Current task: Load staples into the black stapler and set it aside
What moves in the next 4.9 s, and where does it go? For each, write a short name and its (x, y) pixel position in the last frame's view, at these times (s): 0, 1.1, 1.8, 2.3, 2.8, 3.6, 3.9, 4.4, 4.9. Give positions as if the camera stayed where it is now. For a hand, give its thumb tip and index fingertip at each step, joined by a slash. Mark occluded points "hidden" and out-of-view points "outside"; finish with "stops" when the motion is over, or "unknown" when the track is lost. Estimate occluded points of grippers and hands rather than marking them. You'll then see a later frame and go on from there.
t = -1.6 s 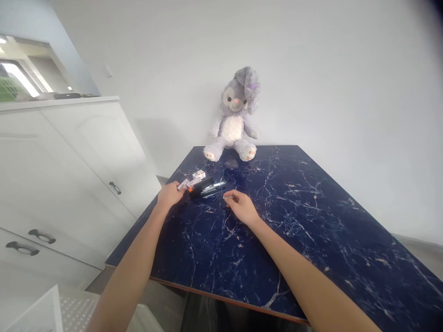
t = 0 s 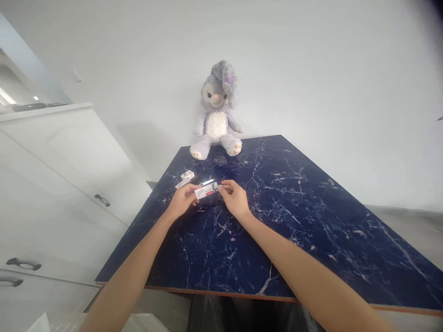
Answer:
white and red staple box: (206, 191) (210, 194) (210, 192) (210, 191) (207, 189) (167, 183) (177, 186) (178, 190) (183, 189)
black stapler: (206, 184) (206, 184) (206, 184) (206, 184) (206, 184) (206, 184) (193, 188) (195, 186) (200, 187)
left hand: (199, 194)/(201, 189) (205, 199)/(205, 192) (204, 198)/(205, 191) (204, 197)/(204, 190) (201, 194)/(202, 186) (161, 178)/(169, 179) (175, 190)/(181, 188) (185, 197)/(182, 183) (192, 201)/(185, 181)
right hand: (220, 188)/(220, 185) (219, 189)/(220, 185) (221, 188)/(219, 186) (219, 191)/(217, 185) (217, 194)/(216, 184) (211, 190)/(218, 176) (203, 193)/(207, 174) (203, 194)/(209, 173) (201, 196)/(209, 172)

